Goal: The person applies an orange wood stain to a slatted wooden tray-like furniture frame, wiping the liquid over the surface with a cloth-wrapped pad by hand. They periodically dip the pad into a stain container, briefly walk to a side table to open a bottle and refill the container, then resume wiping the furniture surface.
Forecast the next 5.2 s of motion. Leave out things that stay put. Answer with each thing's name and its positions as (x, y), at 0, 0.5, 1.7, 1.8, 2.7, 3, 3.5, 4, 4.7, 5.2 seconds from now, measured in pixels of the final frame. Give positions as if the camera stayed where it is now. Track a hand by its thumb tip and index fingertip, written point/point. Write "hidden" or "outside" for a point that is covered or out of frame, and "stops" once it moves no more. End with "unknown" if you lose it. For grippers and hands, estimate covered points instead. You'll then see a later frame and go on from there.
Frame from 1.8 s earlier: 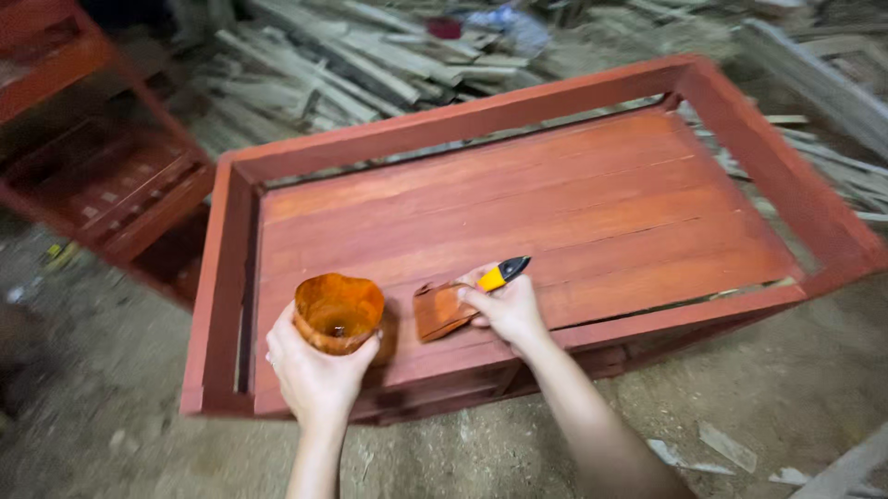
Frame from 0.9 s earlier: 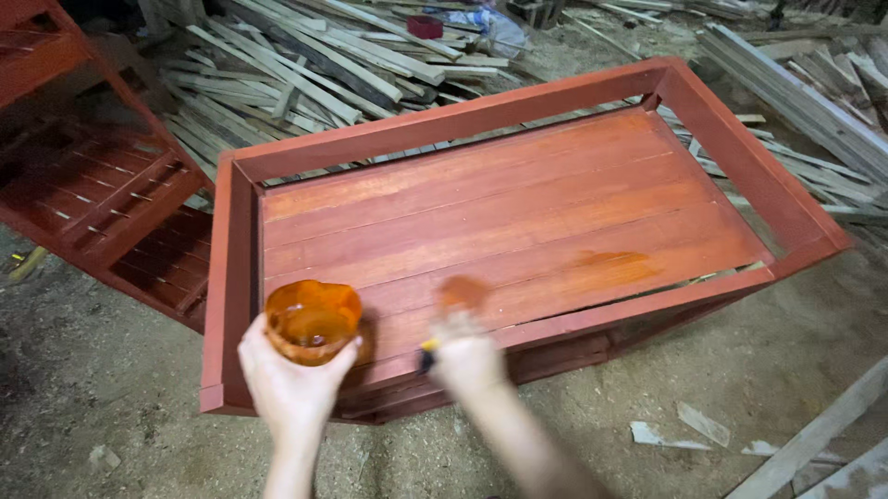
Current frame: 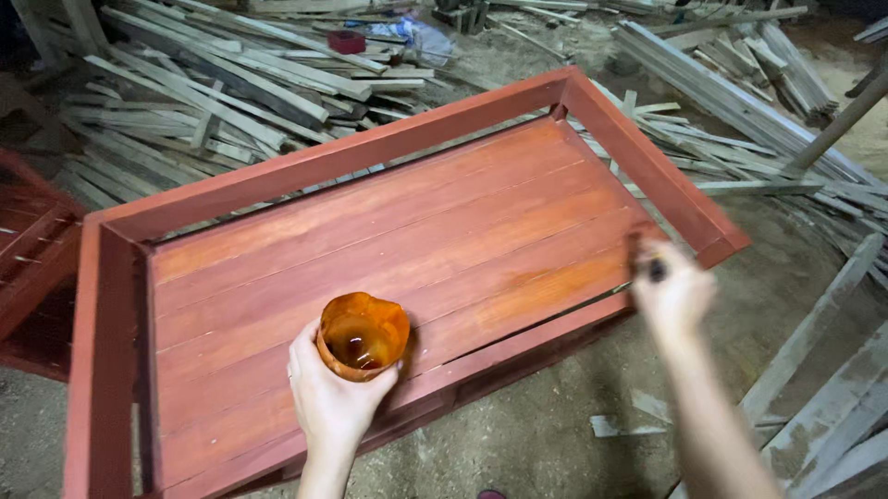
orange-stained plastic cup: (362, 335) (320, 323) (307, 358) (280, 363) (105, 429) (188, 388) (257, 369) (224, 380) (199, 379) (112, 414)
paintbrush with yellow and black handle: (648, 258) (539, 288) (514, 328) (466, 346) (255, 353) (412, 287) (298, 357) (360, 294) (451, 289) (296, 371)
left hand: (394, 362)/(324, 321) (361, 344)/(282, 317) (348, 378)/(265, 349) (324, 381)/(236, 356) (178, 433)/(30, 442) (237, 415)/(120, 386) (295, 380)/(206, 346) (266, 404)/(163, 379) (250, 402)/(138, 378) (177, 428)/(36, 416)
right hand: (641, 262)/(640, 252) (548, 316)/(534, 287) (506, 343)/(508, 331) (458, 365)/(459, 338) (246, 353)/(248, 347) (397, 279)/(405, 275) (286, 373)/(280, 351) (358, 292)/(363, 279) (447, 299)/(448, 290) (313, 383)/(284, 382)

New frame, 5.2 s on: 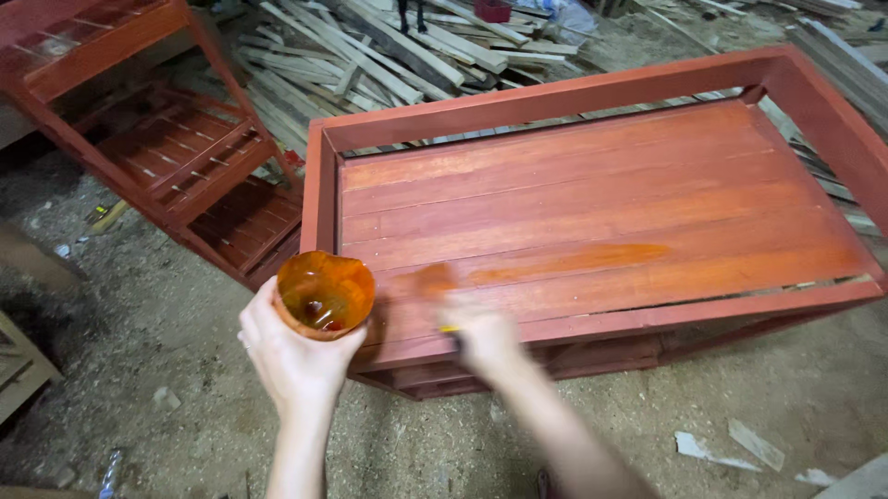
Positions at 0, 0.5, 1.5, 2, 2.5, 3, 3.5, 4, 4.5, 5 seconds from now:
orange-stained plastic cup: (323, 295) (334, 297) (446, 268) (505, 256) (467, 260) (447, 260) (446, 258) (432, 255) (424, 254) (481, 255)
paintbrush with yellow and black handle: (443, 305) (500, 296) (726, 270) (703, 275) (595, 291) (660, 246) (608, 258) (463, 254) (555, 271) (667, 244)
left hand: (362, 321)/(279, 280) (373, 325)/(289, 280) (473, 301)/(413, 246) (528, 288)/(478, 231) (493, 295)/(440, 240) (476, 292)/(414, 240) (475, 288)/(413, 238) (462, 287)/(398, 238) (456, 284)/(392, 237) (493, 291)/(450, 224)
right hand: (454, 320)/(432, 312) (496, 306)/(491, 310) (717, 286)/(717, 272) (707, 297)/(699, 279) (609, 292)/(596, 301) (651, 261)/(650, 250) (597, 278)/(596, 257) (452, 288)/(448, 261) (559, 284)/(545, 275) (662, 261)/(666, 234)

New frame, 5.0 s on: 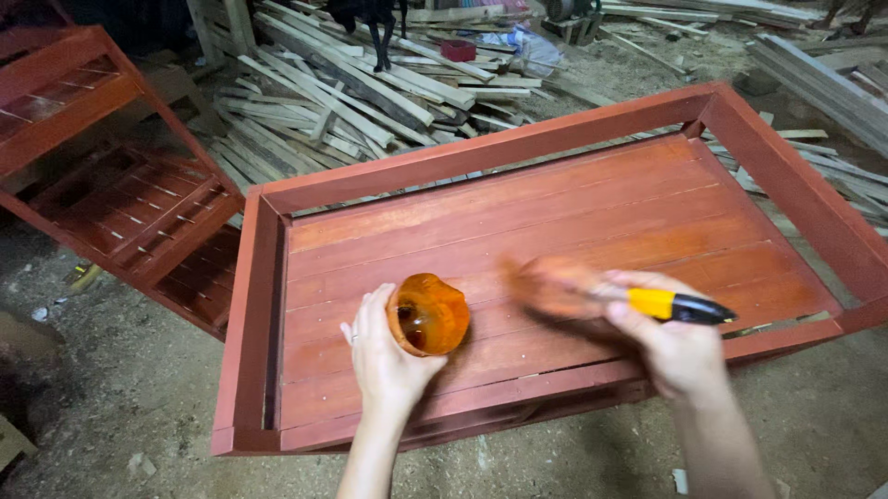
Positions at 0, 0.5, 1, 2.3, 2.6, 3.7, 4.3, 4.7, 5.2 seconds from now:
orange-stained plastic cup: (427, 315) (444, 323) (412, 310) (330, 297) (337, 299) (279, 300) (370, 287) (422, 284) (516, 269)
paintbrush with yellow and black handle: (613, 294) (473, 328) (520, 245) (455, 292) (604, 254) (441, 301) (534, 304) (675, 256) (700, 248)
left hand: (444, 350)/(391, 286) (465, 350)/(415, 291) (436, 342)/(375, 296) (368, 326)/(293, 282) (376, 326)/(301, 282) (322, 330)/(245, 285) (401, 320)/(337, 265) (450, 319)/(393, 259) (537, 305)/(490, 241)
right hand: (610, 311)/(612, 283) (464, 345)/(454, 324) (523, 243)/(525, 234) (452, 306)/(456, 309) (585, 259)/(594, 248) (439, 321)/(436, 307) (537, 323)/(531, 307) (658, 263)/(666, 258) (696, 258)/(690, 246)

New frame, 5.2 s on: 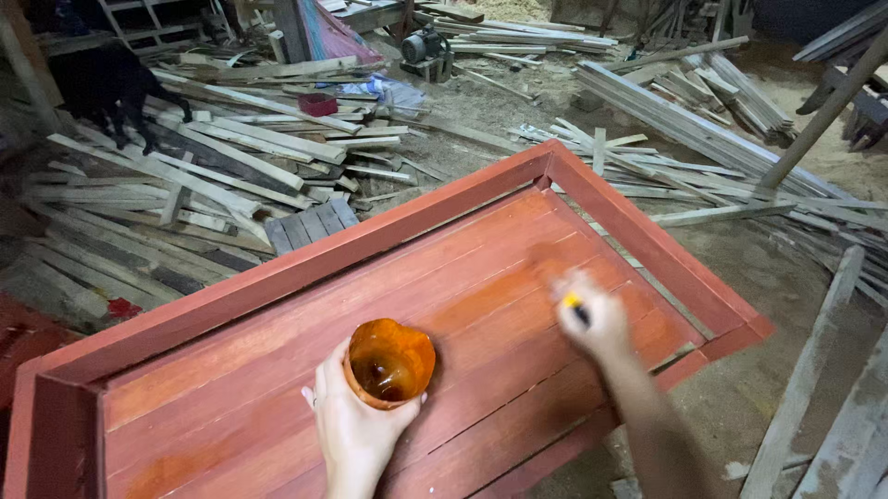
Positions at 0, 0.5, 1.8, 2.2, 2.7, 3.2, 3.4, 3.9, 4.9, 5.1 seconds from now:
orange-stained plastic cup: (390, 363) (372, 349) (236, 390) (261, 392) (255, 389) (234, 406) (248, 400) (187, 439) (217, 425) (300, 382)
paintbrush with yellow and black handle: (562, 286) (420, 415) (416, 357) (322, 399) (343, 368) (397, 314) (492, 281) (342, 354) (480, 288) (352, 370)
left hand: (421, 396)/(354, 340) (405, 382)/(336, 329) (273, 427)/(179, 365) (295, 414)/(211, 360) (282, 427)/(201, 363) (273, 433)/(173, 393) (283, 428)/(190, 387) (237, 460)/(124, 438) (269, 444)/(166, 413) (336, 408)/(254, 364)
right hand: (561, 296)/(554, 285) (427, 415)/(419, 406) (425, 355)/(418, 336) (321, 404)/(312, 381) (348, 356)/(338, 343) (402, 303)/(400, 296) (492, 274)/(495, 271) (332, 385)/(328, 390) (475, 302)/(469, 294) (371, 400)/(360, 390)

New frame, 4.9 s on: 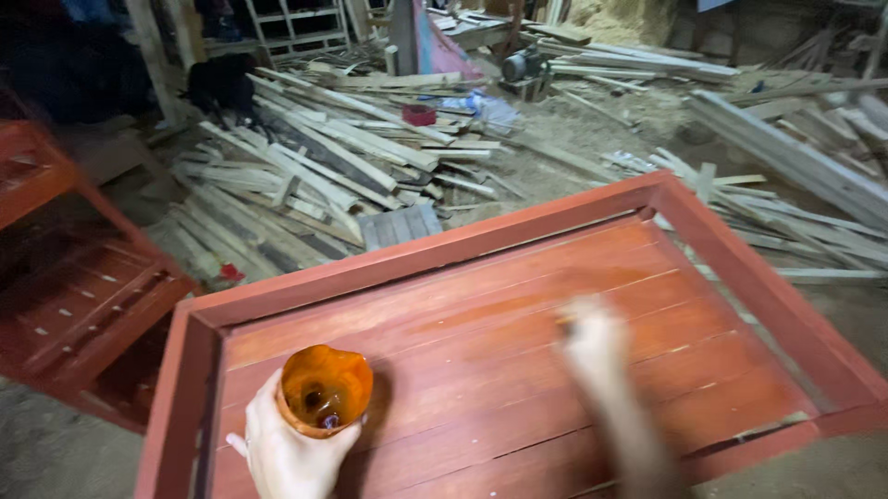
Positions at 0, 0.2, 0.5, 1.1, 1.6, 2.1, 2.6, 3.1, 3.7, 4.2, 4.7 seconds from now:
orange-stained plastic cup: (325, 391) (397, 368) (450, 356) (429, 353) (276, 405) (240, 402) (236, 405) (220, 409) (197, 415) (197, 442) (264, 364)
paintbrush with yellow and black handle: (572, 313) (435, 369) (650, 302) (596, 308) (407, 341) (382, 366) (338, 392) (384, 377) (353, 377) (249, 372) (447, 331)
left hand: (362, 418)/(289, 370) (425, 400)/(363, 344) (476, 387)/(415, 324) (459, 383)/(395, 330) (317, 433)/(230, 393) (286, 427)/(192, 391) (281, 429)/(187, 388) (267, 440)/(172, 393) (249, 438)/(144, 401) (255, 455)/(134, 429) (301, 396)/(228, 350)
right hand: (564, 326)/(559, 317) (449, 401)/(440, 389) (654, 314)/(640, 305) (600, 330)/(591, 316) (409, 366)/(398, 358) (393, 389)/(380, 382) (337, 419)/(325, 412) (390, 390)/(375, 379) (370, 400)/(348, 392) (256, 423)/(228, 396) (459, 348)/(446, 342)

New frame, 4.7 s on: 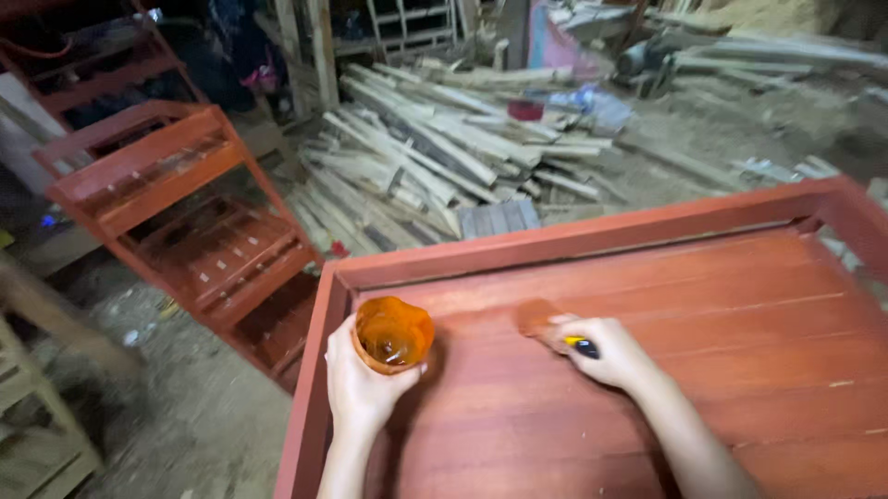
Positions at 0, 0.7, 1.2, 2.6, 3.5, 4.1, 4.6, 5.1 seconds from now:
orange-stained plastic cup: (393, 334) (473, 312) (444, 305) (389, 352) (331, 373) (375, 364) (470, 345) (554, 344)
paintbrush with yellow and black handle: (558, 331) (513, 317) (546, 291) (427, 335) (377, 320) (547, 320) (593, 324) (645, 319)
left hand: (420, 369)/(365, 316) (489, 342)/(444, 278) (474, 336)/(416, 290) (425, 382)/(354, 336) (368, 399)/(290, 354) (411, 396)/(342, 341) (502, 382)/(438, 315) (583, 382)/(523, 312)
right hand: (569, 350)/(557, 342) (510, 334)/(505, 327) (565, 295)/(566, 284) (427, 360)/(416, 340) (367, 358)/(354, 323) (539, 342)/(533, 338) (606, 350)/(589, 336) (633, 348)/(628, 336)

